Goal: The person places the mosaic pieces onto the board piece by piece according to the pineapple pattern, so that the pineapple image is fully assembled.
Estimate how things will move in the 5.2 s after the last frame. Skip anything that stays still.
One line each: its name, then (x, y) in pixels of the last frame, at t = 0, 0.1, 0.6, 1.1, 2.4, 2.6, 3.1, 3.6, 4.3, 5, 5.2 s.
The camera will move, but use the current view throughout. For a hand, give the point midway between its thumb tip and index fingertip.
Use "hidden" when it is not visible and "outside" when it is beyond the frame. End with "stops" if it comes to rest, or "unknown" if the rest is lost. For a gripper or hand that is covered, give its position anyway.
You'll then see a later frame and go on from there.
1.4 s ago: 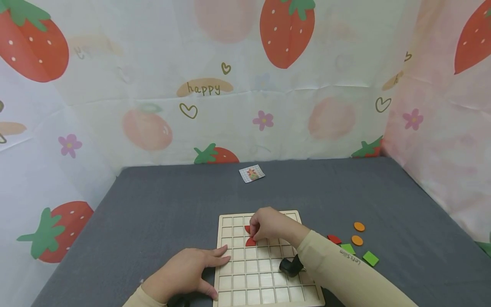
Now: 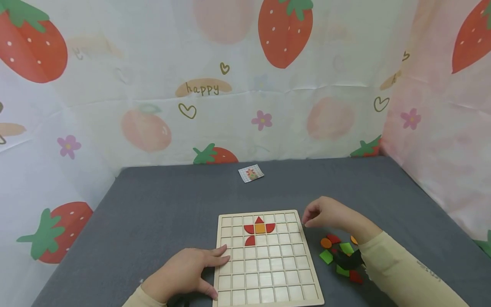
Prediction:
orange round mosaic piece: (326, 243) (326, 243) (326, 243) (327, 245) (274, 234) (267, 234) (260, 240) stops
right hand: (298, 219) (303, 223) (316, 236) (320, 238) (270, 226) (265, 227) (258, 232) (259, 232) (265, 227) (304, 219) (312, 221)

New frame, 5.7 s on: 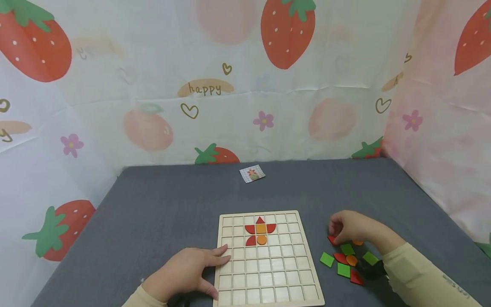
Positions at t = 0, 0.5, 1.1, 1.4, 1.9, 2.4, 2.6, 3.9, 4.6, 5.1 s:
red quarter-circle mosaic piece: (333, 240) (328, 239) (316, 234) (301, 235) (282, 236) (274, 239) stops
right hand: (324, 234) (320, 236) (308, 230) (295, 228) (277, 230) (269, 231) (269, 230) (270, 232) (285, 221) (313, 225)

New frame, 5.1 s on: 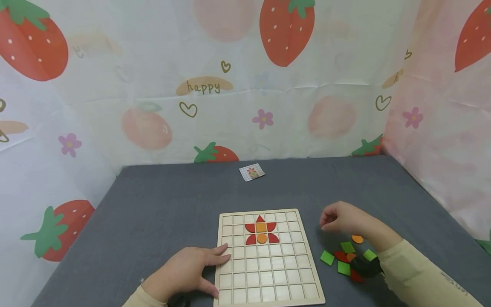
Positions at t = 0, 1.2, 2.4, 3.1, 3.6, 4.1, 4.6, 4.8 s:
orange round mosaic piece: (357, 239) (360, 240) (280, 235) (256, 246) (253, 251) stops
right hand: (314, 224) (346, 236) (276, 230) (255, 237) (251, 241) (255, 236) (285, 222) (298, 223)

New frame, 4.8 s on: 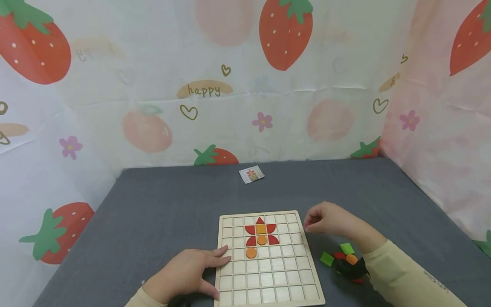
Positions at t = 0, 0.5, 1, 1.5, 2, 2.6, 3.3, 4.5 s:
green square mosaic piece: (348, 249) (348, 249) (348, 249) (348, 250) (326, 236) (289, 234) (265, 247) (264, 251)
right hand: (298, 224) (321, 232) (335, 243) (339, 245) (319, 231) (284, 229) (263, 237) (261, 241)

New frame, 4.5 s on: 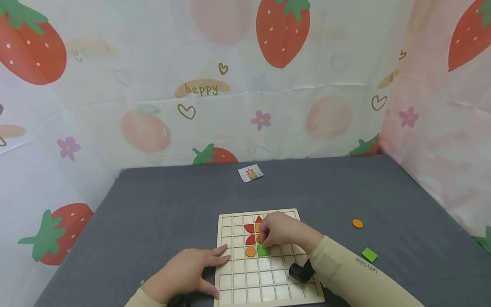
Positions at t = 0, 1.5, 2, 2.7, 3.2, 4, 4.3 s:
orange round mosaic piece: (351, 259) (351, 259) (352, 259) (333, 244) (293, 245) (275, 247) (275, 249)
right hand: (260, 240) (326, 240) (341, 253) (323, 238) (287, 236) (271, 239) (270, 240)

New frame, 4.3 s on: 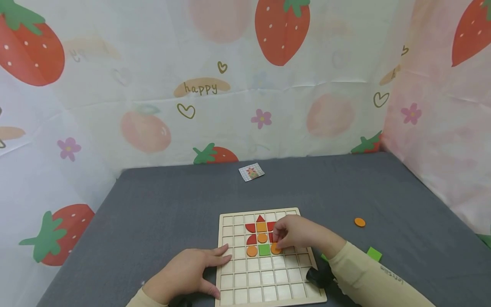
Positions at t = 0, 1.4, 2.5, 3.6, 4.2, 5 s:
green square mosaic piece: (324, 258) (328, 257) (323, 254) (268, 252) (255, 259) (253, 264)
right hand: (271, 239) (315, 243) (315, 244) (265, 243) (252, 249) (251, 252)

